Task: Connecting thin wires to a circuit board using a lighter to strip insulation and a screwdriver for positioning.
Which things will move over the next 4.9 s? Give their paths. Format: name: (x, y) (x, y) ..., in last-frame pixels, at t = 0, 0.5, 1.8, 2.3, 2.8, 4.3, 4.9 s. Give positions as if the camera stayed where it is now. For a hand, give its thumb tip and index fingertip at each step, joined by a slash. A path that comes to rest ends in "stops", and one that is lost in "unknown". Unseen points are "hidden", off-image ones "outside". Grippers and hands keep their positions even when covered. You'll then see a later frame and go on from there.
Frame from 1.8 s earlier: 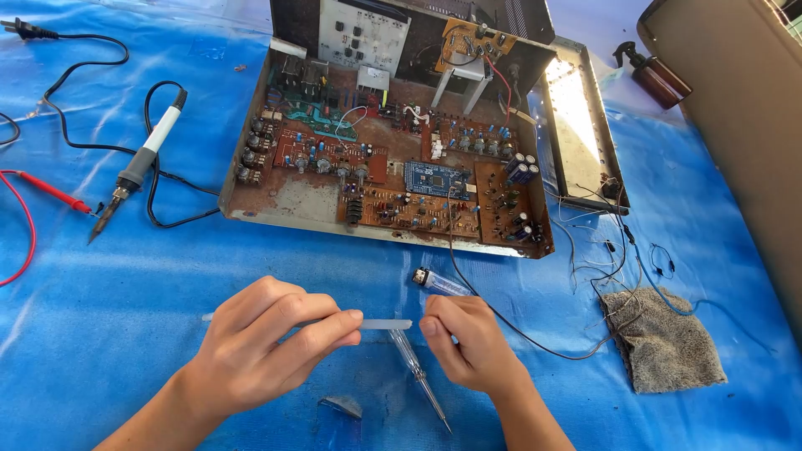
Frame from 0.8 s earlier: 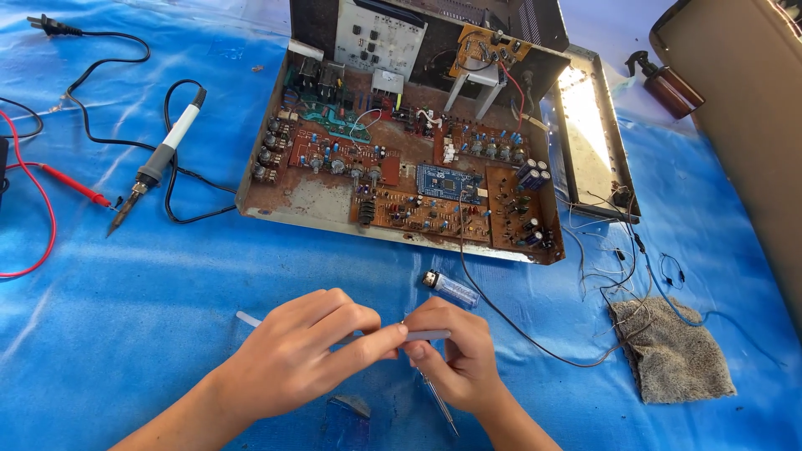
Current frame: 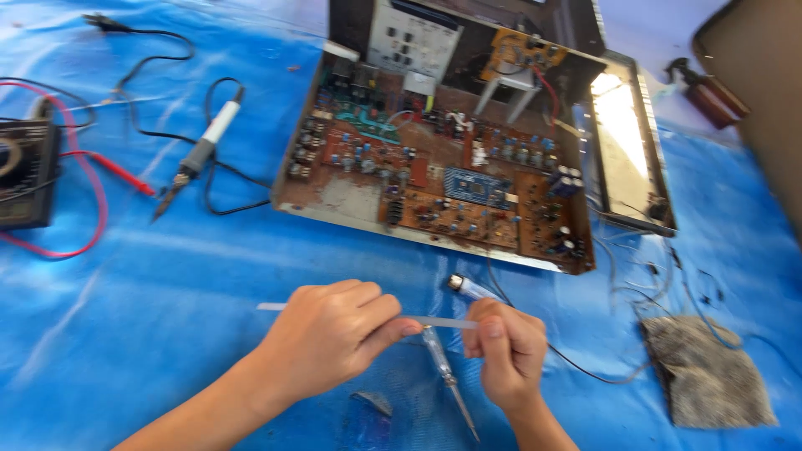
translucent hot glue stick: (373, 317) (343, 291) (325, 285) stops
long dark brown wire: (583, 370) (583, 370) (590, 368) (610, 381) (642, 415) outside outside
left hand: (414, 328)/(375, 332) (396, 298)/(361, 302) unknown
right hand: (489, 316)/(470, 355) (438, 304)/(453, 296) (490, 271)/(495, 274) (529, 263)/(531, 273) (487, 361)/(487, 359) (554, 330)/(555, 330) (565, 332)/(559, 331)

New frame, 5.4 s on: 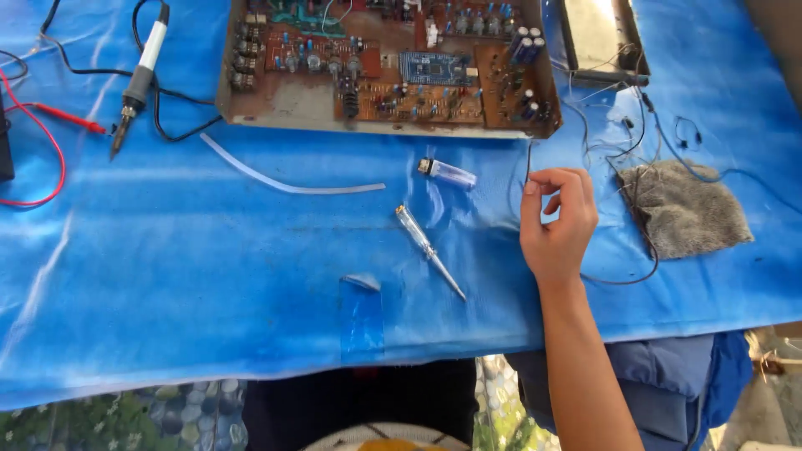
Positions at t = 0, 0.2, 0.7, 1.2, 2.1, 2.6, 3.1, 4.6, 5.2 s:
long dark brown wire: (594, 279) (596, 278) (589, 274) (589, 272) (591, 273) (591, 278) (586, 280) (573, 249) (573, 249)
right hand: (539, 179)/(532, 180) (545, 176)/(536, 176) (520, 183)/(517, 185) (523, 192)/(521, 188) (532, 190)/(531, 189) (524, 184)/(521, 187) (540, 181)/(537, 181) (561, 196)/(553, 194) (397, 214)/(407, 203)

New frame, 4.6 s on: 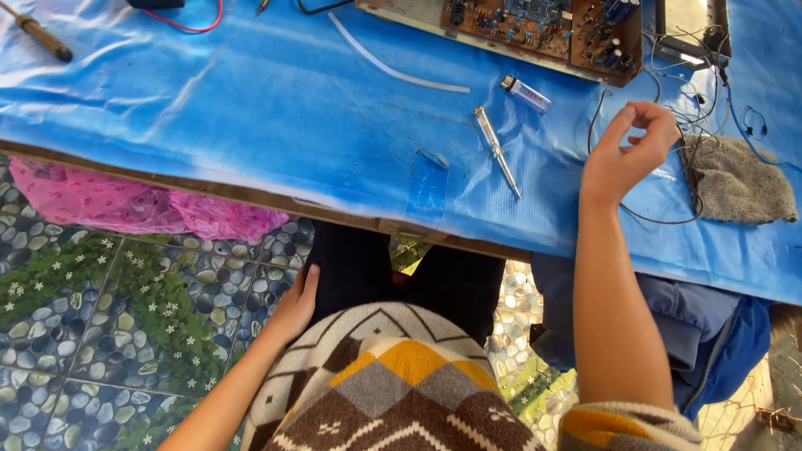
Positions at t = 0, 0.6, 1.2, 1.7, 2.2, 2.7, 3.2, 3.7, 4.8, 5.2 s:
translucent hot glue stick: (391, 73) (391, 73) (402, 33) (433, 25) (493, 23) stops
thin white wire: (686, 76) (686, 76) (686, 76) (686, 76) (686, 76) (686, 76) (686, 76) (681, 87) outside outside
left hand: (316, 267)/(314, 264) (455, 110)/(411, 110) (447, 78)/(446, 62) (445, 90)/(460, 77) (430, 115)/(445, 89) (419, 140)/(428, 109) (420, 136)/(428, 105) (421, 134)/(429, 104) (417, 145)/(426, 111) (416, 148)/(426, 114)
right hand: (633, 110)/(626, 109) (484, 101)/(494, 97) (507, 79)/(522, 65) (510, 73)/(523, 66) (726, 34)/(724, 32) (757, 75)/(760, 72) (730, 52)/(722, 51) (689, 69)/(676, 93) (784, 3)/(783, 8) outside

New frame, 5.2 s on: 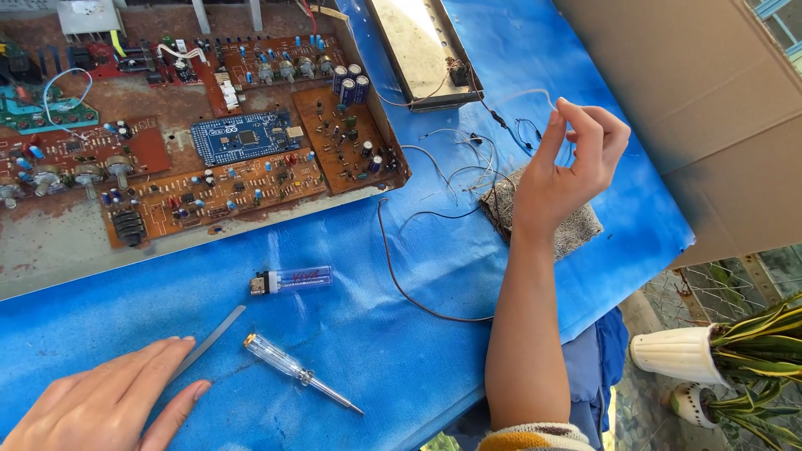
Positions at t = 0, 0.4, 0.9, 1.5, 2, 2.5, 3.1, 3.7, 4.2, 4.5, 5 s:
thin white wire: (546, 94) (531, 126) (472, 100) (507, 139) (498, 118) (455, 93) (513, 101) (515, 146) (507, 161) (506, 176) (527, 141)
right hand: (560, 109)/(554, 104) (548, 115)/(546, 104) (466, 129)/(471, 140) (480, 132)/(478, 132) (471, 132)/(471, 129) (486, 121)/(489, 112) (540, 132)/(537, 114) (529, 156)/(527, 161) (527, 175)/(513, 170) (506, 179)/(506, 181) (548, 139)/(543, 138)

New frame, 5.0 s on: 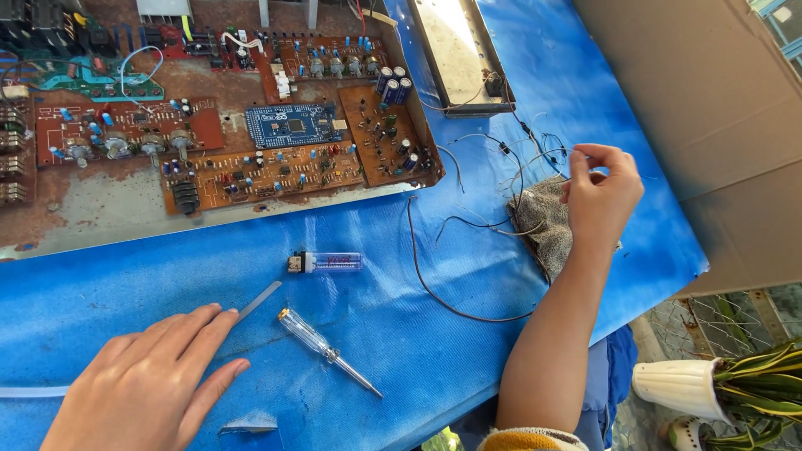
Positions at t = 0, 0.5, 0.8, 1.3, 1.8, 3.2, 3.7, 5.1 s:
thin white wire: (558, 153) (572, 120) (417, 194) (146, 231) (163, 219) (196, 235) (216, 255) outside
left hand: (242, 372)/(232, 313) (243, 373)/(233, 314) (241, 359)/(221, 302) (103, 337)/(123, 307) (49, 291)/(106, 278) (128, 318)/(120, 316) (138, 325)/(135, 329) (149, 358)/(156, 328)
right hand: (578, 152)/(573, 151) (602, 131)/(591, 132) (440, 175)/(427, 174) (208, 225)/(200, 234) (258, 215)/(255, 212) (166, 331)/(173, 335) (171, 337)/(179, 336) (186, 336)/(193, 329)

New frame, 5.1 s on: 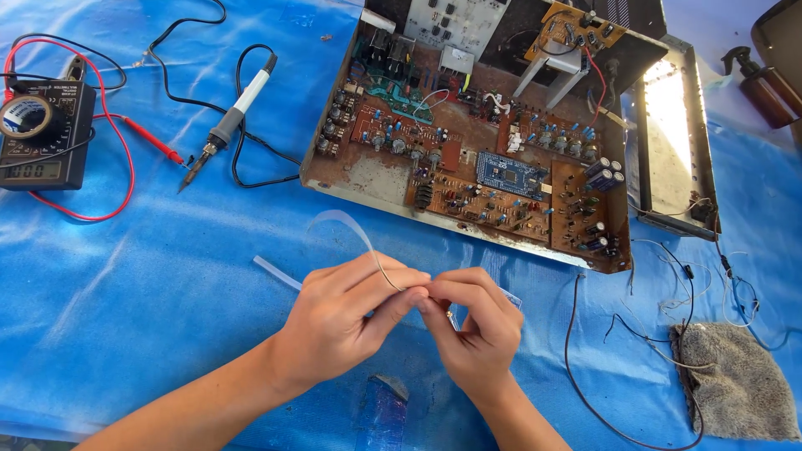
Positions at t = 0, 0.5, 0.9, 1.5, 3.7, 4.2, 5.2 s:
thin white wire: (346, 219) (360, 226) (370, 211) (471, 246) (499, 86) (503, 26) (539, 28)
left hand: (417, 296)/(425, 279) (421, 295)/(418, 289) (412, 292)/(400, 296) (435, 323)/(407, 315) (459, 347)/(422, 361) (481, 21)/(437, 65) (462, 58)/(466, 54)
right hand: (421, 294)/(427, 292) (435, 296)/(440, 294) (430, 302)/(428, 297) (477, 258)/(468, 259) (514, 90)/(515, 107) (525, 81)/(527, 86) (559, 96)/(541, 115)

